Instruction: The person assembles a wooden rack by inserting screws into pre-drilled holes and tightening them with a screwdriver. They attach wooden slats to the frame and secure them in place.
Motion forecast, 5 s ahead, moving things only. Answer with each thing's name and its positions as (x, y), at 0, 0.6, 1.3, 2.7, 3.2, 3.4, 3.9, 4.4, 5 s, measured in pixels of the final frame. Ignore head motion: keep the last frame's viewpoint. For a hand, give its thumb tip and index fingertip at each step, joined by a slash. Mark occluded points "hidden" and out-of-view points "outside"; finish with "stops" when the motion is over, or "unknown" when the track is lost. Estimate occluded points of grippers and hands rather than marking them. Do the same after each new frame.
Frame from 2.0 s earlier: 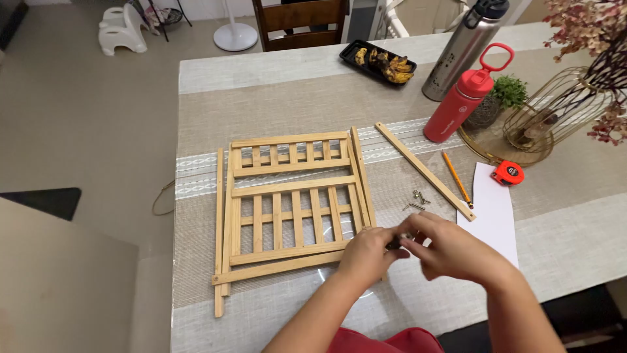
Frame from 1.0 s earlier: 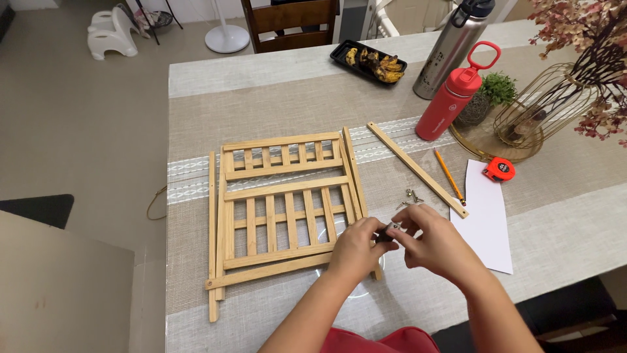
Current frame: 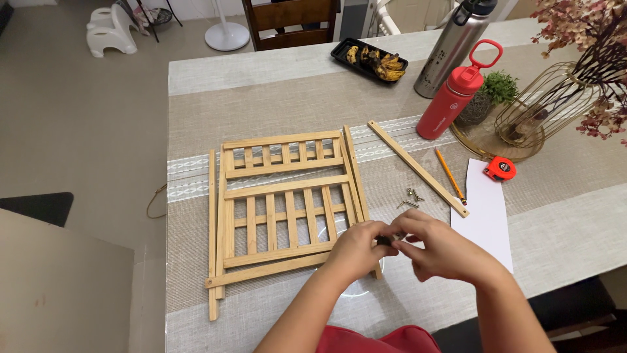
small black and silver screwdriver: (387, 239) (390, 239) (391, 236) (395, 237) (386, 237) (387, 232) (400, 232) (398, 235) (396, 239)
left hand: (396, 253)/(391, 238) (397, 252)/(393, 238) (400, 245)/(385, 231) (407, 235)/(398, 226) (394, 244)/(394, 230) (404, 232)/(391, 228) (408, 239)/(406, 228) (402, 225)/(397, 221) (412, 250)/(404, 223)
right hand: (391, 246)/(386, 237) (398, 246)/(390, 238) (392, 242)/(383, 229) (385, 263)/(388, 239) (380, 273)/(379, 249) (379, 275)/(378, 250) (380, 277)/(384, 253) (379, 277)/(380, 249) (392, 256)/(398, 238)

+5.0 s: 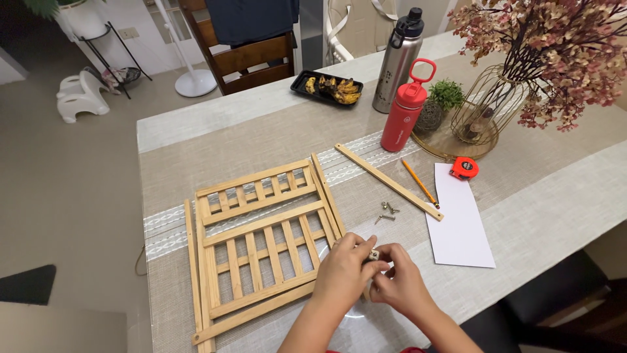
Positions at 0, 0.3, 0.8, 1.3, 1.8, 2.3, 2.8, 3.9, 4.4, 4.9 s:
small black and silver screwdriver: (373, 256) hidden hidden hidden hidden hidden hidden hidden hidden (382, 277)
left hand: (386, 265)/(376, 239) (362, 269)/(384, 255) (371, 275)/(387, 260) (379, 275)/(375, 265) (377, 279)/(382, 271) (374, 286)/(381, 277) (374, 282)/(379, 272) (376, 276)/(383, 272) (377, 282)/(383, 274) (383, 276)/(386, 272)
right hand: (374, 273)/(377, 253) (373, 270)/(373, 257) (372, 276)/(370, 263) (376, 281)/(366, 270) (367, 284)/(365, 268) (358, 285)/(362, 265) (363, 284)/(370, 266) (359, 289)/(366, 264) (360, 286)/(366, 264) (365, 284)/(366, 264)

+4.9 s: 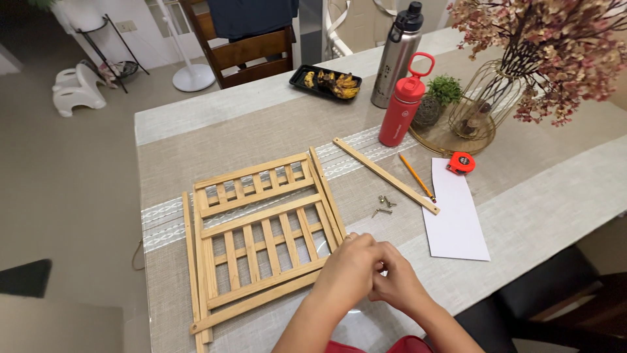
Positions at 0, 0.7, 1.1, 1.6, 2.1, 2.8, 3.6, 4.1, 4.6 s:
small black and silver screwdriver: (378, 266) (379, 261) (379, 258) (376, 255) (373, 253) (370, 248) (373, 249) (372, 253) (377, 253)
left hand: (379, 265)/(382, 260) (375, 267)/(385, 258) (388, 264)/(377, 252) (382, 264)/(377, 253) (382, 260)/(372, 249) (379, 256)/(366, 246) (378, 255)/(368, 247) (384, 260)/(367, 249) (387, 257)/(372, 247)
right hand: (362, 273)/(363, 254) (371, 272)/(365, 262) (354, 282)/(365, 244) (365, 286)/(367, 248) (368, 274)/(368, 251) (370, 268)/(374, 243) (369, 264)/(375, 246) (370, 270)/(375, 252) (371, 272)/(373, 246)

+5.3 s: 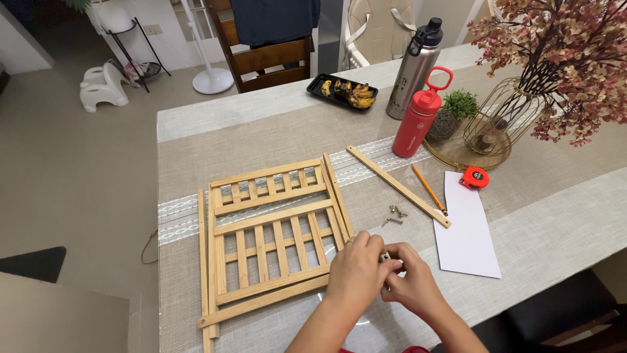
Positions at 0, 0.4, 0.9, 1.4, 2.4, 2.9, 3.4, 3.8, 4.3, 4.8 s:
left hand: (398, 264)/(379, 254) (386, 257)/(376, 252) (388, 257)/(381, 251) (395, 258)/(375, 250) (390, 256)/(389, 247) (390, 258)/(393, 249) (390, 255)/(390, 248) (395, 259)/(382, 250) stops
right hand: (381, 272)/(382, 255) (376, 281)/(376, 245) (378, 274)/(382, 236) (378, 272)/(381, 243) (383, 271)/(389, 224) (385, 275)/(385, 230) (384, 275)/(386, 231) (385, 269)/(382, 240) (385, 269)/(384, 240) (383, 270)/(387, 243)

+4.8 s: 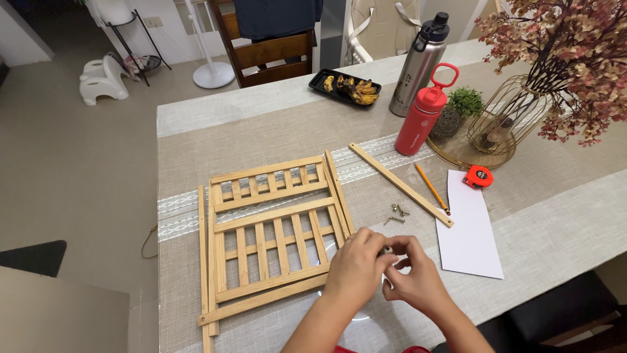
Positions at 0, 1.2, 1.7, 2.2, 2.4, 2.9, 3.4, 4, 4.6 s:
right hand: (385, 271)/(390, 244) (386, 266)/(392, 234) (386, 263)/(385, 232) (388, 262)/(386, 249) (383, 267)/(380, 246) (383, 275)/(384, 234) (385, 274)/(386, 231) (390, 271)/(387, 225) (398, 274)/(380, 236)

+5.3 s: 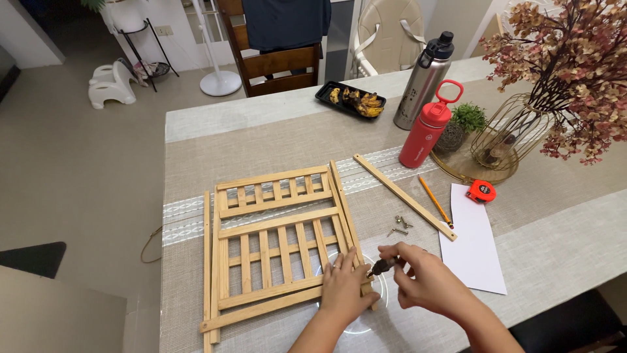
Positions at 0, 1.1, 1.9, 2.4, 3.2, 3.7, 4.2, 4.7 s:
left hand: (379, 300)/(368, 267) (376, 297)/(368, 268) (388, 279)/(384, 264) (386, 279)/(383, 264) (388, 281)/(382, 267) (387, 275)/(381, 261) stops
right hand: (390, 270)/(381, 255) (383, 265)/(382, 247) (374, 272)/(378, 264) (389, 270)/(384, 263) (386, 269)/(381, 260) (381, 260)/(392, 248) (385, 268)/(386, 260) (388, 264)/(383, 252)

